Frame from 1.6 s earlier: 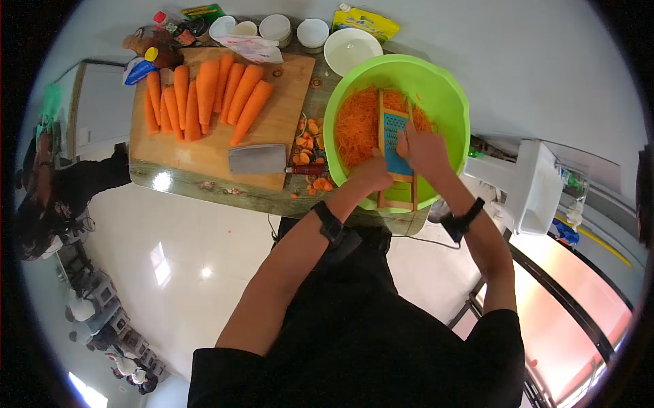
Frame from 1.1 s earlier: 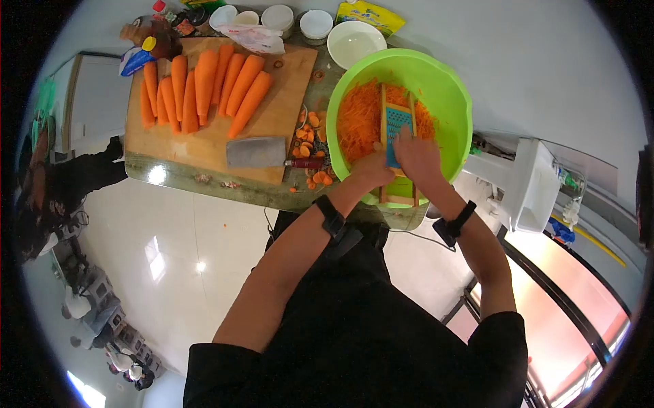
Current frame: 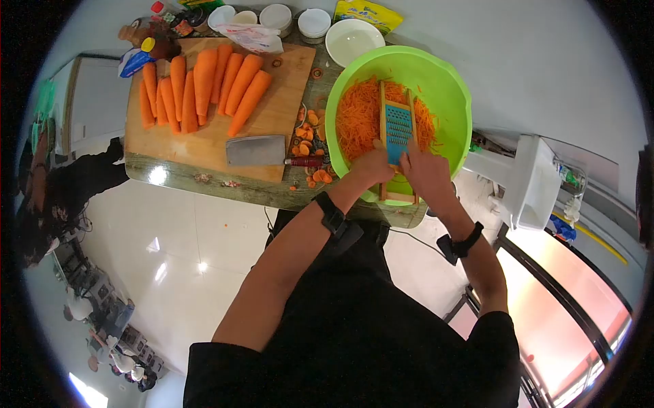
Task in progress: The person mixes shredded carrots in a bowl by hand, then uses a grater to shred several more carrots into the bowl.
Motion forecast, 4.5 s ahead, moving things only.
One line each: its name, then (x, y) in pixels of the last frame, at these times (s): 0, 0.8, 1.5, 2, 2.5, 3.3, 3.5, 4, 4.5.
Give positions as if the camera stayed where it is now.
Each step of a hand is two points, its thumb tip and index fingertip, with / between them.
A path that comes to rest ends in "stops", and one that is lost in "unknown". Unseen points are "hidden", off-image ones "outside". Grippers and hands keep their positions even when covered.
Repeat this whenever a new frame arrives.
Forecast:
carrot piece: (405, 161) (397, 113) (402, 116) (413, 151) (412, 150) (402, 153) (399, 135) (392, 97) (403, 161)
left hand: (386, 172)/(373, 145) (386, 175)/(373, 148) (382, 172)/(381, 167) (387, 167)/(382, 142) (389, 170)/(397, 160) (401, 169)/(395, 160) (387, 170)/(388, 161) (386, 173)/(373, 151) (385, 169)/(388, 158)
right hand: (404, 154)/(413, 151) (397, 106)/(408, 95) (401, 104)/(401, 103) (428, 142)/(418, 138) (411, 153)/(421, 145) (399, 146)/(413, 145) (394, 141)/(408, 138) (392, 95)/(404, 98) (401, 155)/(412, 152)

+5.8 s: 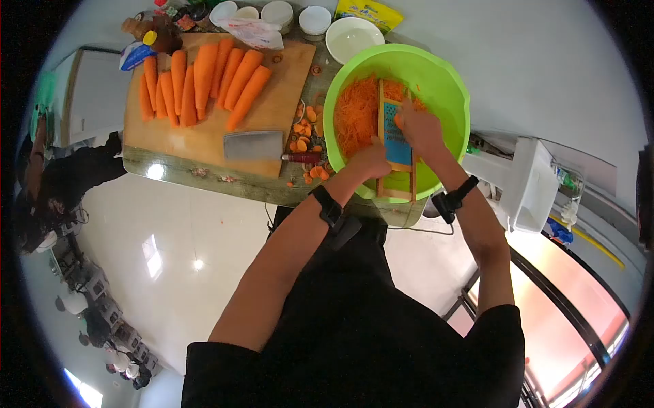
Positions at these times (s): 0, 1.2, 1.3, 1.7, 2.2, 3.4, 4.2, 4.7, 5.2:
carrot piece: (400, 119) (406, 152) (405, 155) (405, 153) (396, 134) hidden (391, 94) (407, 152) hidden
left hand: (382, 166)/(374, 138) (381, 168)/(378, 155) (385, 171)/(384, 152) (390, 170)/(378, 151) (381, 168)/(377, 145) (388, 167)/(390, 162) (382, 166)/(380, 160) (382, 169)/(369, 136) (382, 167)/(382, 148)
right hand: (398, 117)/(407, 107) (398, 146)/(417, 148) (400, 151)/(419, 150) (396, 151)/(413, 155) (398, 134)/(405, 141) (386, 117)/(403, 126) (388, 91)/(398, 94) (401, 151)/(413, 157) (403, 141)/(406, 139)

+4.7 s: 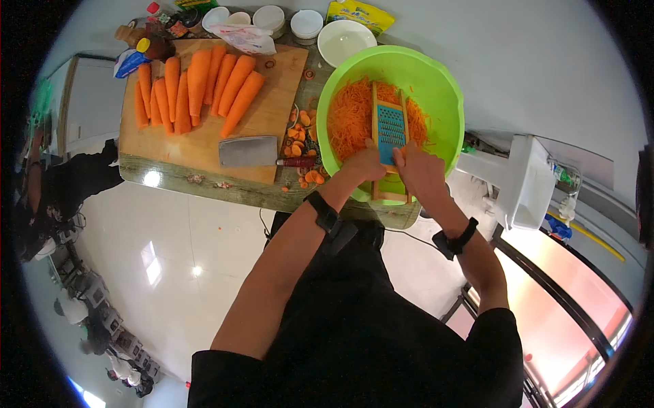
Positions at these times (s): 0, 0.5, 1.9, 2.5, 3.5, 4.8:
carrot piece: (402, 154) hidden (399, 154) hidden (395, 114) hidden
left hand: (377, 172)/(364, 139) (377, 169)/(377, 150) (376, 170)/(375, 155) (376, 170)/(372, 157) (375, 169)/(376, 161) (376, 171)/(373, 163)
right hand: (395, 153)/(408, 159) (397, 143)/(400, 140) (394, 153)/(405, 158) (394, 121)/(392, 111) (387, 116)/(402, 101) (388, 99)/(397, 102)

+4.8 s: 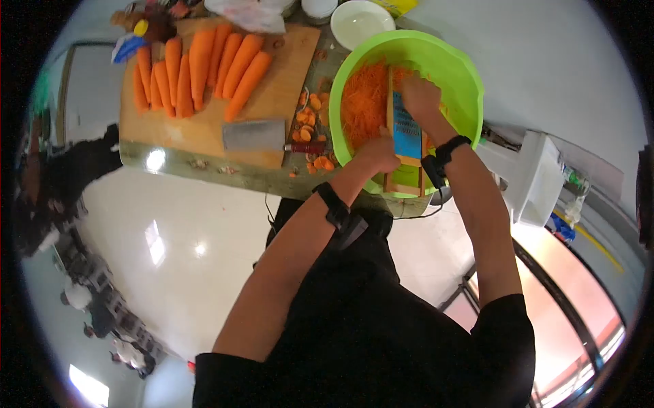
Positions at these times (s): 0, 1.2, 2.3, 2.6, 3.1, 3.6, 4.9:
left hand: (388, 160)/(385, 151) (388, 161)/(383, 148) (390, 160)/(380, 139) (389, 160)/(383, 129) (389, 157)/(389, 146) (394, 162)/(389, 139) (391, 164)/(377, 129)
right hand: (405, 86)/(414, 89) (409, 101)/(419, 104) (412, 89)/(413, 90) (419, 148)/(423, 152) (413, 94)/(417, 97) (409, 142)/(417, 147) (412, 136)/(422, 129)

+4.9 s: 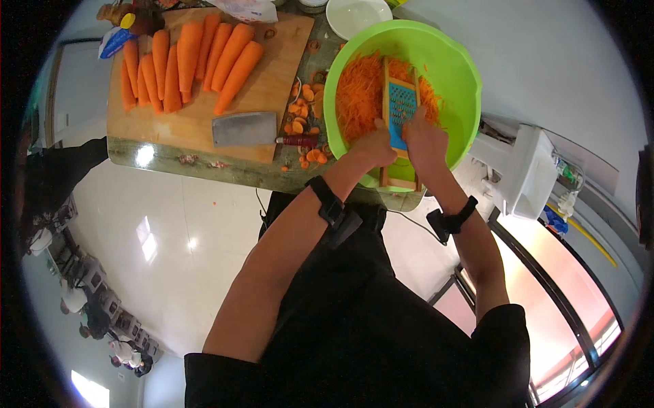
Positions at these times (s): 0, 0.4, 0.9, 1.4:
left hand: (386, 156)/(372, 121) (386, 154)/(372, 127) (387, 155)/(376, 129) (386, 154)/(375, 135)
right hand: (408, 128)/(419, 122) (410, 108)/(420, 105) (400, 104)/(411, 99) (406, 96)/(410, 87)

